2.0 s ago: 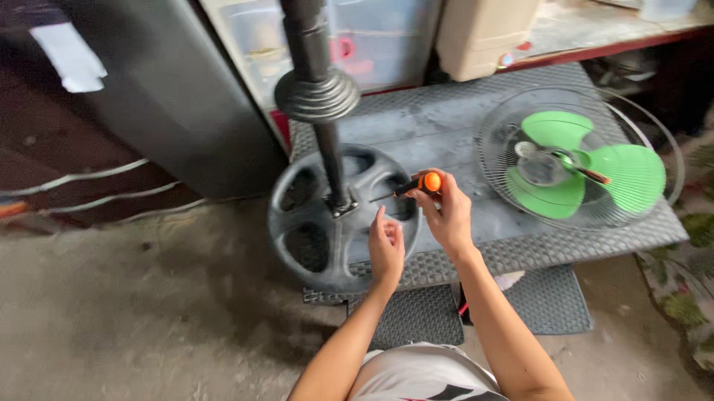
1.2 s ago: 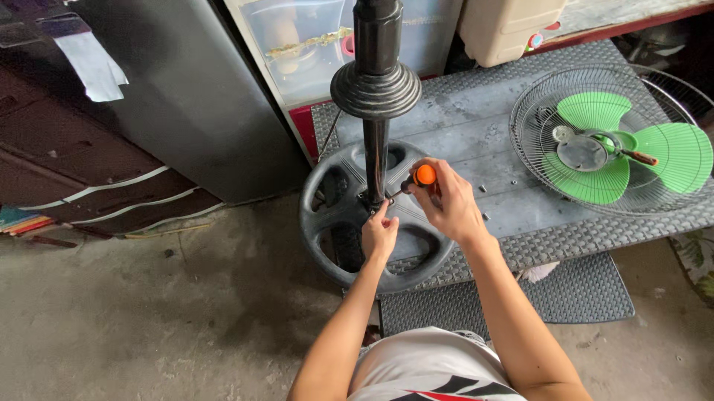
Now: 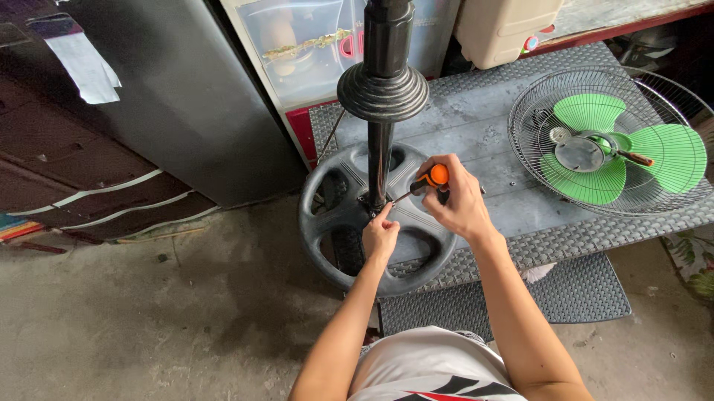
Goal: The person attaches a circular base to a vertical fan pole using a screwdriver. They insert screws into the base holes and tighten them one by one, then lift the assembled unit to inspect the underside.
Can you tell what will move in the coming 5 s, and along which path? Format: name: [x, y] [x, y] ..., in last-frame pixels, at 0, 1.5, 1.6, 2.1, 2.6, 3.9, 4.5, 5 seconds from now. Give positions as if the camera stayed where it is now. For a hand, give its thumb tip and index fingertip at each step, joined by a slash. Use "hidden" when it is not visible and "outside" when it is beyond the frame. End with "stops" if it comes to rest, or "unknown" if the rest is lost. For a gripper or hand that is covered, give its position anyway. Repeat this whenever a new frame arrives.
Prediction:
orange and black screwdriver: [423, 184] [413, 180] [419, 175] [406, 175] [410, 176] [404, 178] stops
left hand: [396, 223]/[390, 203] [389, 198]/[388, 191] [398, 201]/[396, 191] [405, 185]/[395, 191] stops
right hand: [430, 191]/[429, 167] [411, 189]/[416, 168] [408, 184]/[425, 162] [402, 181]/[404, 158] [408, 182]/[408, 160] [403, 188]/[409, 157] [403, 183]/[395, 157] [400, 184]/[395, 160]

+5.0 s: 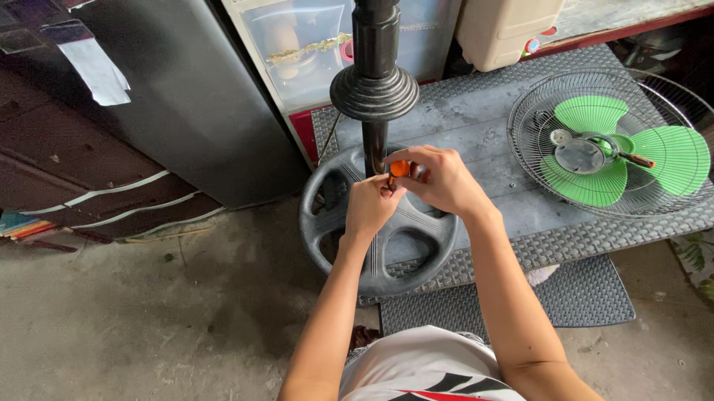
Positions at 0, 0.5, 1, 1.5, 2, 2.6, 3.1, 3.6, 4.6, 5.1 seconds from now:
right hand: [396, 181]/[392, 159] [394, 177]/[401, 156] [388, 179]/[402, 154] [396, 186]/[396, 152] [397, 178]/[392, 149] [388, 178]/[401, 158] [391, 180]/[401, 156] [391, 182]/[403, 148] [391, 179]/[391, 153] [390, 186]/[382, 156]

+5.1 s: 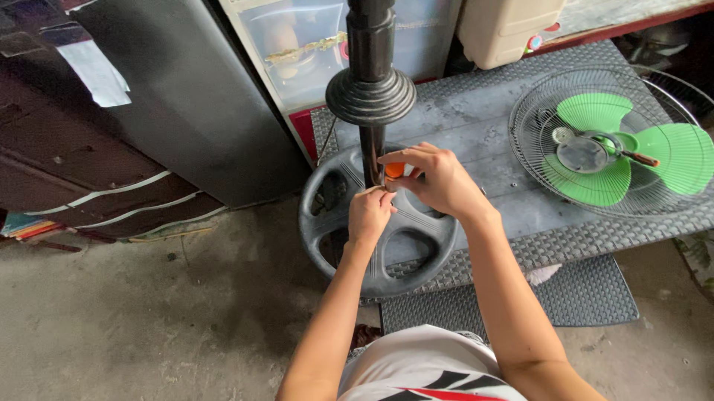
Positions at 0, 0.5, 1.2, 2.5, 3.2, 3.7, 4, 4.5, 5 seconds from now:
orange and black screwdriver: [392, 176] [404, 177] [407, 175] [401, 181] [391, 187] [387, 184] [386, 178] [393, 178] [398, 177]
left hand: [394, 191]/[393, 195] [366, 216]/[364, 210] [369, 218]/[368, 215] [409, 189]/[391, 185] [404, 197]/[390, 182] [401, 189]/[384, 177] [395, 181]/[378, 184] [399, 186]/[381, 185] [404, 191]/[391, 178]
right hand: [390, 186]/[383, 156] [392, 170]/[425, 162] [407, 173]/[421, 154] [392, 181]/[406, 163] [397, 190]/[385, 170] [385, 190]/[378, 167] [385, 185]/[398, 159] [384, 180]/[399, 153] [414, 181]/[397, 158]

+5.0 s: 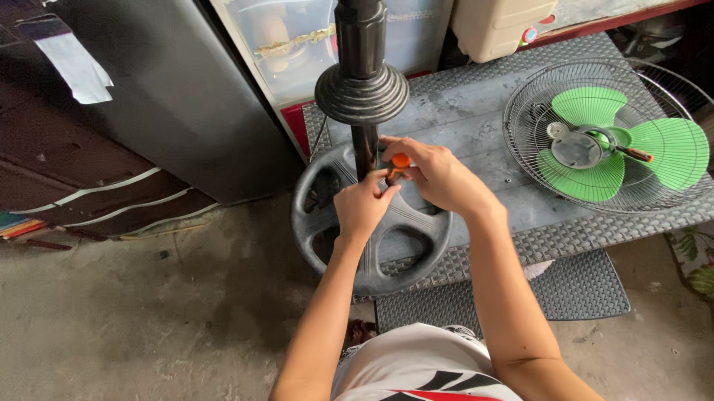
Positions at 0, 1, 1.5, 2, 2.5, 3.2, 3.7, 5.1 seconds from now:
orange and black screwdriver: [393, 174] [388, 179] [443, 158] [454, 162] [433, 171] [432, 186] [441, 165] [411, 178]
left hand: [399, 187]/[386, 174] [398, 188]/[378, 187] [384, 223]/[379, 203] [361, 218]/[362, 220] [369, 222]/[366, 215] [389, 226]/[382, 204] stops
right hand: [409, 177]/[391, 154] [382, 185]/[374, 161] [454, 150]/[458, 131] [471, 151]/[477, 136] [446, 155]/[453, 142] [436, 180]/[438, 163] [439, 168]/[457, 145] [408, 185]/[416, 161]

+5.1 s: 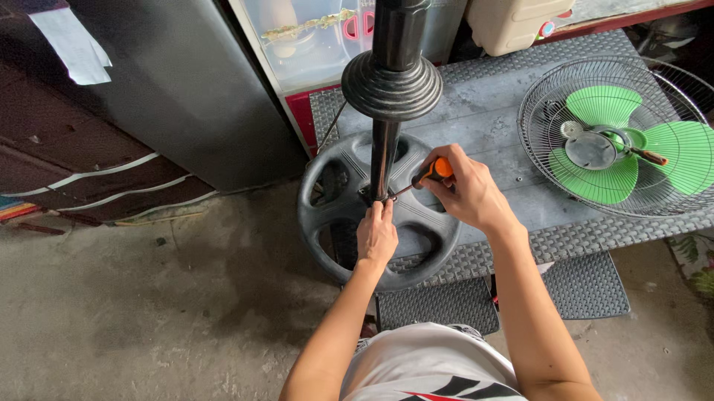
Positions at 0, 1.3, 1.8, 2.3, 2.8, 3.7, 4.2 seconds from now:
orange and black screwdriver: [426, 176] [424, 174] [416, 172] [425, 171] [434, 173] [438, 194] [504, 192]
left hand: [391, 222]/[389, 200] [409, 182]/[405, 185] [408, 175]/[404, 174] [422, 179]/[416, 165] [422, 186]/[421, 176] [408, 199]/[412, 181] [390, 228]/[380, 200]
right hand: [423, 183]/[433, 158] [419, 175]/[419, 139] [403, 182]/[415, 147] [412, 158]/[440, 145] [420, 175]/[429, 163] [426, 184]/[456, 180] [511, 201]/[517, 206]

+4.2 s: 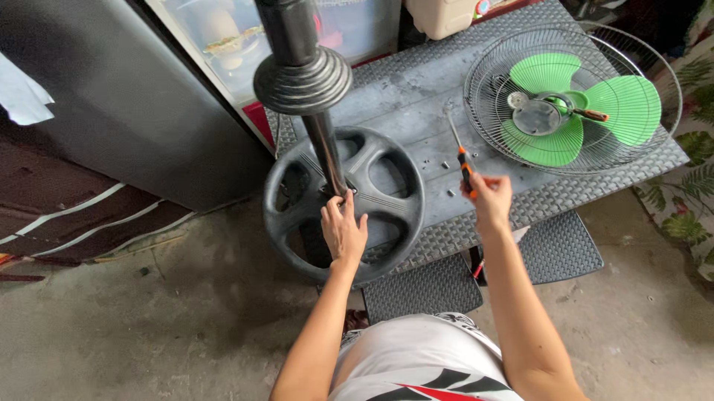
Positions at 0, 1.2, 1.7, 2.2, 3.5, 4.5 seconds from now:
small metal screw: [451, 193] [447, 190] [397, 191] [377, 222] [353, 181] hidden
left hand: [364, 217]/[349, 191] [348, 204]/[325, 192] [339, 125]/[330, 131] [347, 145]/[341, 144] [349, 147]/[336, 138] [371, 204]/[351, 185]
right hand: [475, 171]/[483, 175] [447, 195]/[453, 190] [395, 192]/[397, 186] [377, 224]/[383, 217] [357, 182]/[363, 178] [465, 199]/[475, 179]

